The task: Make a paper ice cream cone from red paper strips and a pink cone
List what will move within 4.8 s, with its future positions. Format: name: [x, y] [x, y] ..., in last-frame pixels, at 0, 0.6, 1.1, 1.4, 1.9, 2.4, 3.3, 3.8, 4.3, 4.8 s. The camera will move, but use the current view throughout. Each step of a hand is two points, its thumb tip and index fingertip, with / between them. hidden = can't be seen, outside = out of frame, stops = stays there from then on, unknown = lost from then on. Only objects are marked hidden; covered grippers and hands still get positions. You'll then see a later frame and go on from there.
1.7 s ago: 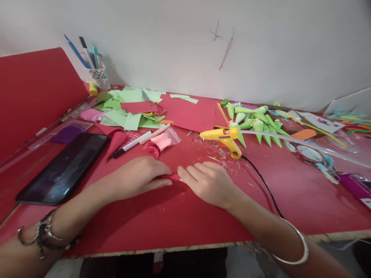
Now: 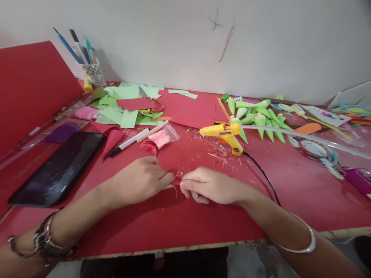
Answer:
curled red paper strip: [177, 182] [173, 180] [177, 184] [177, 184] [173, 173] [172, 166] [146, 151] [160, 159] [181, 165] [176, 164]
thin wooden stick: hidden hidden hidden hidden hidden [178, 166] [185, 143] [190, 148] stops
left hand: [170, 178]/[167, 183] [171, 184]/[156, 194] [174, 184]/[168, 183] [173, 185]/[167, 183] [165, 173]/[164, 169] [164, 167]/[170, 156] [156, 152]/[151, 145] [161, 163]/[160, 157] [170, 170]/[172, 172] [168, 164]/[170, 164]
right hand: [182, 183]/[188, 203] [185, 178]/[187, 184] [182, 184]/[191, 201] [181, 184]/[190, 202] [181, 177]/[176, 177] [182, 172]/[178, 172] [196, 157]/[189, 144] [186, 167]/[178, 156] [180, 167]/[175, 163] [180, 171]/[180, 174]

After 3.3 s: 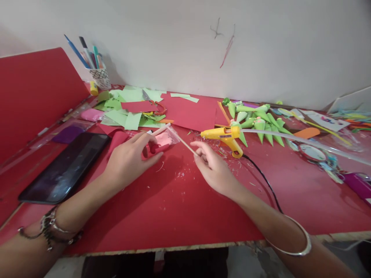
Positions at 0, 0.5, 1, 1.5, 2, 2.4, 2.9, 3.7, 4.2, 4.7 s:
curled red paper strip: [150, 152] [163, 160] [183, 166] [179, 165] [176, 162] [176, 164] [178, 163] [176, 163] [176, 166] [177, 162]
left hand: [159, 154]/[154, 146] [164, 164]/[163, 158] [172, 171]/[174, 173] [171, 164]/[173, 164] [180, 166]/[183, 161] [179, 168]/[182, 162] [177, 165]/[180, 162] [173, 159]/[177, 156] [173, 160]/[176, 159] [168, 154]/[170, 158]
right hand: [197, 158]/[191, 146] [188, 168]/[181, 157] [182, 168]/[178, 164] [182, 171]/[182, 174] [182, 173]/[178, 174] [182, 174]/[180, 177] [189, 164]/[186, 167] [186, 169]/[179, 172] [183, 175]/[180, 181] [191, 169]/[190, 172]

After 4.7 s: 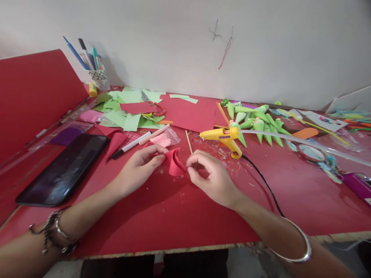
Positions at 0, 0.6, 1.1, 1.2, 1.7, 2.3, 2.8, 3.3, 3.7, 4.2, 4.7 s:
left hand: [166, 155]/[169, 159] [175, 167]/[182, 160] [174, 164]/[177, 166] [172, 163]/[175, 164] [171, 159]/[177, 159] [172, 162]/[180, 161] [169, 156]/[172, 174] [172, 162]/[182, 159] [174, 164]/[182, 165] [174, 164]/[179, 166] [175, 168]/[180, 164]

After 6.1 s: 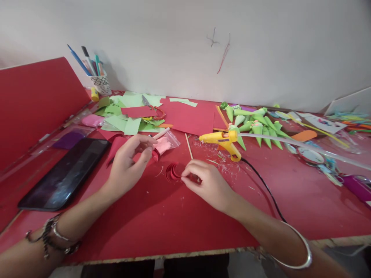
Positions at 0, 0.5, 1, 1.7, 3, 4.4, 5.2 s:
curled red paper strip: [174, 172] [174, 175] [173, 176] [168, 170] [165, 174] [172, 173] [189, 174]
curled red paper strip: [154, 156] hidden hidden hidden [150, 188] [170, 186] [171, 172]
left hand: [150, 149]/[156, 146] [149, 157]/[159, 147] [145, 155]/[154, 147] [150, 151]/[152, 152] [148, 179]/[156, 166] [162, 188]/[164, 189] [166, 175]/[171, 157]
right hand: [186, 177]/[184, 182] [185, 181]/[182, 182] [184, 184]/[182, 175] [177, 181]/[172, 186] [171, 189]/[162, 192] [178, 193]/[173, 193] [202, 175]/[194, 177]

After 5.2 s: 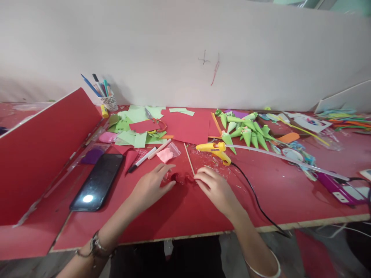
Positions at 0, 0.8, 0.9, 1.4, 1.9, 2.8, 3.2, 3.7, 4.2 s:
curled red paper strip: [176, 178] [177, 176] [177, 176] [177, 177] [177, 178] [177, 174] [168, 163] [168, 165] [168, 166]
yellow hot glue gun: [214, 149] [214, 149] [214, 149] [214, 149] [214, 149] [214, 149] [214, 149] [214, 148] [213, 141]
left hand: [172, 181]/[175, 167] [173, 174]/[179, 173] [174, 174]/[179, 173] [174, 174]/[180, 172] [176, 177]/[182, 172] [177, 176]/[179, 179] [175, 165]/[173, 168] [167, 165]/[172, 160] [172, 170]/[175, 166]
right hand: [199, 180]/[193, 182] [187, 176]/[183, 180] [187, 177]/[183, 180] [187, 176]/[183, 176] [187, 179]/[182, 180] [206, 178]/[201, 175] [234, 168]/[242, 167] [222, 159]/[222, 153] [219, 157]/[217, 156]

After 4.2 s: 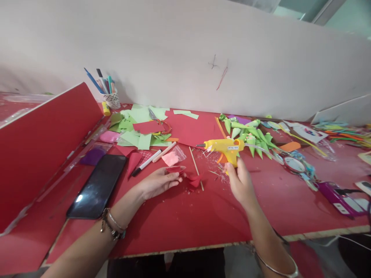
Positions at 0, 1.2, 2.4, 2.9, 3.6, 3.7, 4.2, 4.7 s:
curled red paper strip: [175, 171] [174, 168] [174, 167] [175, 166] [174, 166] [174, 166] [173, 164] [171, 164]
yellow hot glue gun: [227, 148] [201, 148] [197, 153] stops
left hand: [180, 175]/[183, 171] [181, 170]/[177, 180] [182, 172]/[183, 176] [182, 172]/[184, 176] [182, 172]/[182, 176] [181, 171]/[181, 176] [180, 170]/[178, 176] [178, 171]/[176, 176]
right hand: [229, 164]/[226, 162] [200, 164]/[210, 153] [202, 163]/[206, 154] [202, 163]/[206, 154] [203, 162]/[206, 154] stops

